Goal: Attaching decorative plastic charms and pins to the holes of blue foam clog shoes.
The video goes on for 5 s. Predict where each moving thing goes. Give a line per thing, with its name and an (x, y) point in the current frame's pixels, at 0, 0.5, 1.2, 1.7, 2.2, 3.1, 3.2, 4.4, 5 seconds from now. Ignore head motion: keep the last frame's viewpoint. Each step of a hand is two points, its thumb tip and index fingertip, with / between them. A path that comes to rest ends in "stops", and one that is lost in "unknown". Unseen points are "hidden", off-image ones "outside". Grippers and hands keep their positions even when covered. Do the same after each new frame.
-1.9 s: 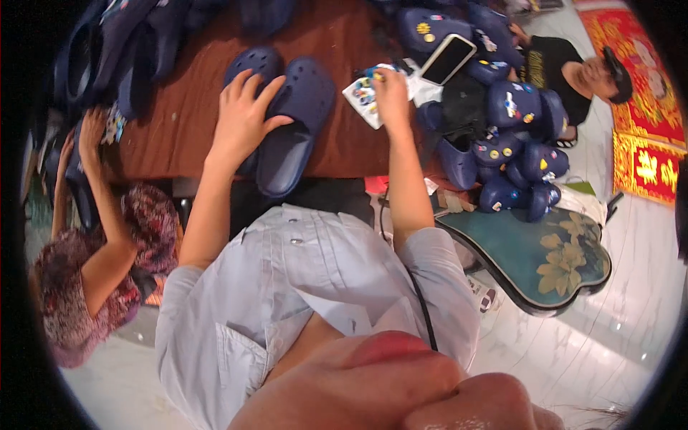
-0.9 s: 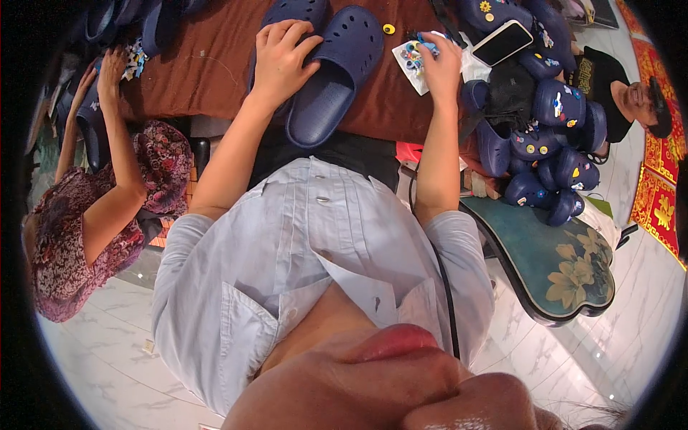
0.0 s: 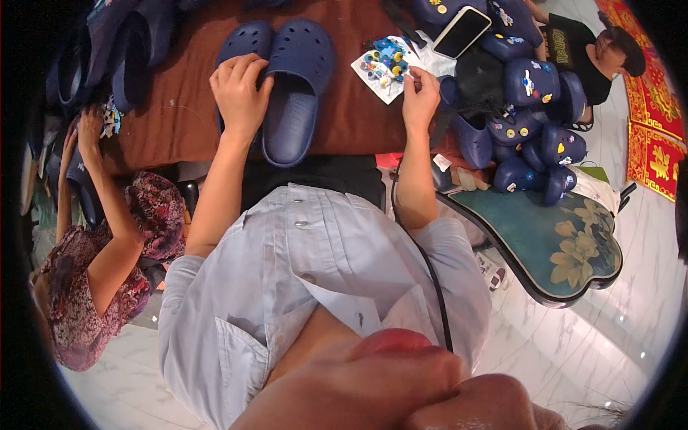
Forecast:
white and blue cartoon dog charm: hidden hidden (381, 70) (324, 82) (315, 85) (346, 85) (346, 82) (266, 40) (269, 31)
left hand: (267, 81)/(266, 65) (263, 84)/(263, 66) (266, 84)/(265, 65) (278, 131)/(277, 104) (268, 283)/(321, 260) (253, 104)/(257, 66) (253, 94)/(258, 60) (277, 85)/(280, 60) (273, 90)/(278, 64)
right hand: (405, 79)/(410, 71) (373, 80)/(388, 65) (372, 76)/(382, 69) (341, 78)/(346, 68) (328, 75)/(328, 66) (319, 78)/(326, 72) (321, 79)/(327, 73) (318, 37)/(316, 30) (317, 41)/(311, 37)

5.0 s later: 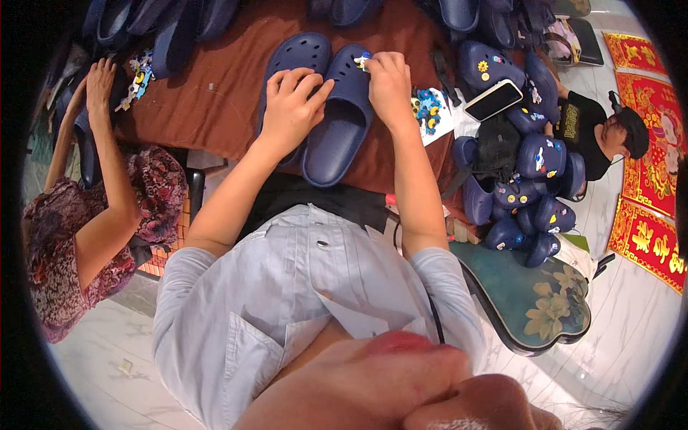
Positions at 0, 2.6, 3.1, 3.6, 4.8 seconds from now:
round red, white and blue charm: hidden (427, 117) (384, 92) (390, 90) (367, 94)
right hand: (371, 72)/(367, 66) (422, 117)/(427, 113) (388, 92)/(391, 86) (379, 85)/(382, 78) (364, 95)/(376, 87)

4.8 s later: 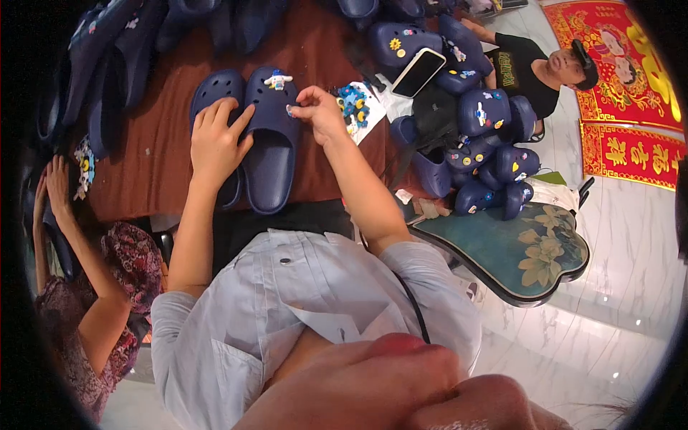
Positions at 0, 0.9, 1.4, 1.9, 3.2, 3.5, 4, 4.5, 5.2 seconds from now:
small pale lavender charm: hidden hidden hidden hidden hidden hidden hidden (355, 119) (283, 94)
left hand: (244, 135)/(253, 107) (245, 132)/(249, 107) (247, 123)/(248, 102) (241, 125)/(236, 112) (240, 128)/(236, 114) (247, 126)/(241, 112) (242, 126)/(237, 114) (239, 126)/(236, 110) (250, 124)/(243, 112)
right hand: (289, 111)/(298, 100) (472, 94)/(520, 107) (431, 106)/(472, 107) (370, 112)/(375, 103) (335, 126)/(338, 114) (339, 123)/(345, 111) (339, 125)/(345, 119) (358, 118)/(359, 114) (296, 87)/(297, 83)

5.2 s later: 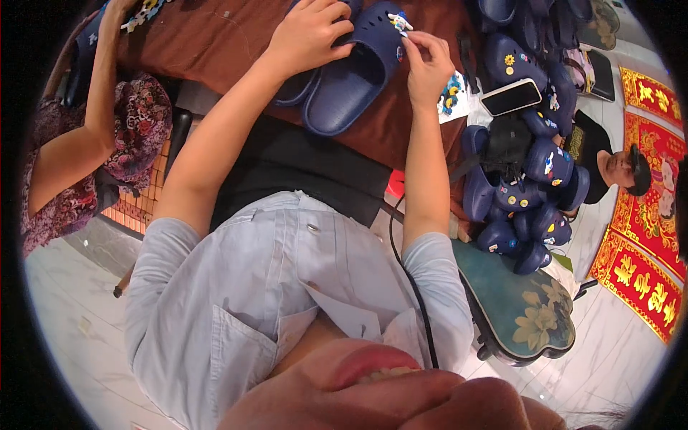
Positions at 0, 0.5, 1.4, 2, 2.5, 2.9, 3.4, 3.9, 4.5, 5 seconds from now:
small pale lavender charm: (403, 34) (380, 17) stops
small bright blue charm: hidden hidden hidden hidden hidden hidden (454, 104) (419, 76) (395, 64) (394, 64)
right hand: (408, 41)/(412, 37) (387, 25)/(389, 20) (387, 29)/(379, 23) (472, 105)/(473, 98) (451, 110)/(457, 103) (454, 109)/(459, 101) (454, 109)/(459, 107) (418, 85)/(424, 78) (398, 75)/(402, 70) (382, 79)/(376, 54)

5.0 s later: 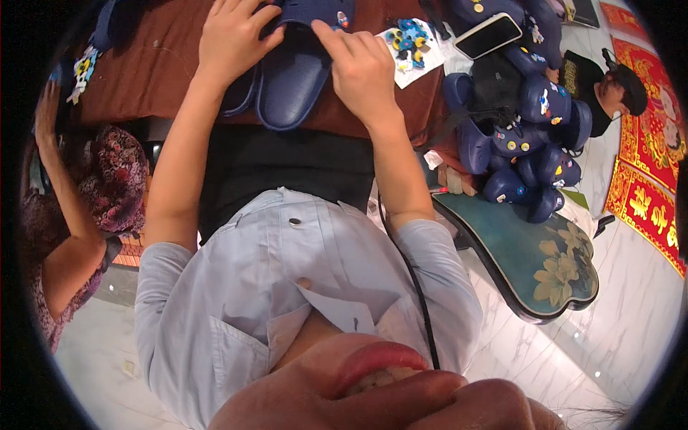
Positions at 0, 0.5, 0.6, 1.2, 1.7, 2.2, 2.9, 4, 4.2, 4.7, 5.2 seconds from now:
yellow and white oval charm: hidden hidden hidden hidden (420, 55) (425, 54) (301, 3) stops
left hand: (275, 26)/(277, 8) (279, 25)/(280, 8) (282, 25)/(283, 8) (283, 26)/(283, 8) (281, 26)/(281, 9) (285, 29)/(284, 12) (293, 31)/(291, 12) (290, 29)/(289, 9) (294, 29)/(291, 11) (288, 28)/(285, 12) (277, 27)/(277, 11)
right hand: (334, 51)/(319, 28) (354, 50)/(343, 22) (376, 48)/(373, 25) (431, 67)/(439, 52) (420, 63)/(425, 48) (427, 58)/(432, 51) (315, 5)/outside (313, 11)/outside (357, 12)/outside (445, 80)/(453, 66) (424, 54)/(430, 45)

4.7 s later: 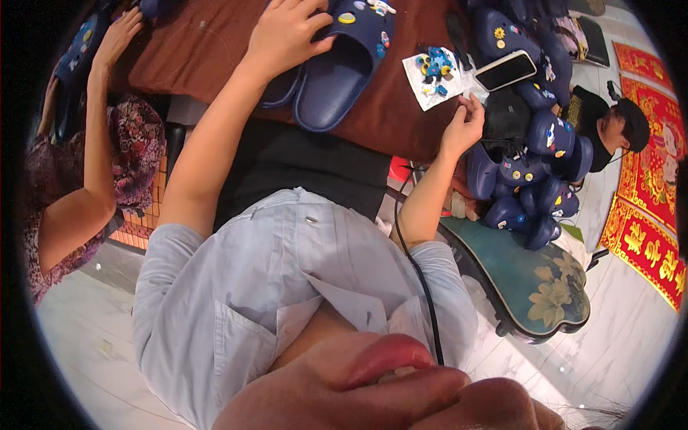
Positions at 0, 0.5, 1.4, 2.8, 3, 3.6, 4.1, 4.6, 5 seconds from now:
small dark blue charm: hidden hidden (443, 84) outside outside outside outside hidden hidden
left hand: (329, 37)/(330, 21) (318, 34)/(322, 19) (321, 33)/(323, 18) outside outside outside outside outside outside
right hand: (462, 107)/(470, 95) (445, 80)/(451, 72) (443, 90)/(447, 88) (378, 14)/(376, 15) (372, 15)/(370, 14) stops

